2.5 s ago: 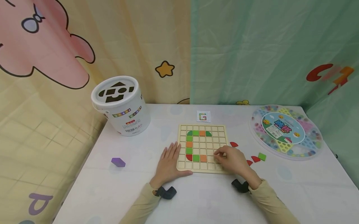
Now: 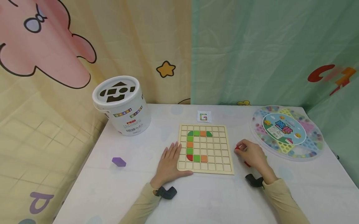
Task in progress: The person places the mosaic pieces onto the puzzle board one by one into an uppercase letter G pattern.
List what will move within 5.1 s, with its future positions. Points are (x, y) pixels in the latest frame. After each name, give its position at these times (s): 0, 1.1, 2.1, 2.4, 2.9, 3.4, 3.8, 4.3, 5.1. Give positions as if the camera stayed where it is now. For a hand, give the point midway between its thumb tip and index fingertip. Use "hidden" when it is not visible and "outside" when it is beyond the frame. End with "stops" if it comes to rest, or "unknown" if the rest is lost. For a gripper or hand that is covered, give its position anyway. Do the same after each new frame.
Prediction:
red quarter-circle mosaic piece: (238, 148) (212, 159) stops
right hand: (236, 150) (213, 159) (211, 161) (217, 159) (249, 158) (262, 160) (262, 159) (263, 160) (256, 154)

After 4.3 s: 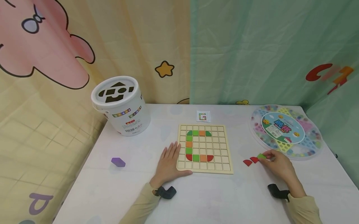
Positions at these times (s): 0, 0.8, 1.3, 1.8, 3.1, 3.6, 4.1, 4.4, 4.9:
green square mosaic piece: (261, 156) (257, 151) (223, 150) (210, 151) stops
right hand: (262, 159) (255, 153) (223, 151) (210, 151) (209, 152) (216, 155) (247, 156) (254, 162) (255, 162)

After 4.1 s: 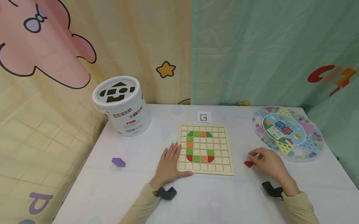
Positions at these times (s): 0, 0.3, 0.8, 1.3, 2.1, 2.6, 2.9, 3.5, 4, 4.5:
red quarter-circle mosaic piece: (254, 162) (255, 161) (257, 161) (258, 160) (227, 149) (212, 147) stops
right hand: (248, 158) (255, 164) (256, 164) (257, 164) (227, 152) (212, 149) (210, 147) (210, 147) (219, 151) (246, 160)

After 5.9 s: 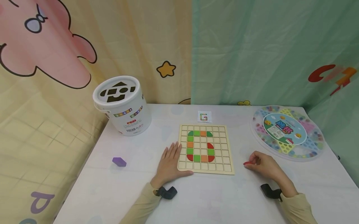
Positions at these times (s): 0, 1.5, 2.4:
red quarter-circle mosaic piece: (248, 163) (204, 145) (204, 146)
right hand: (248, 165) (204, 145) (204, 146)

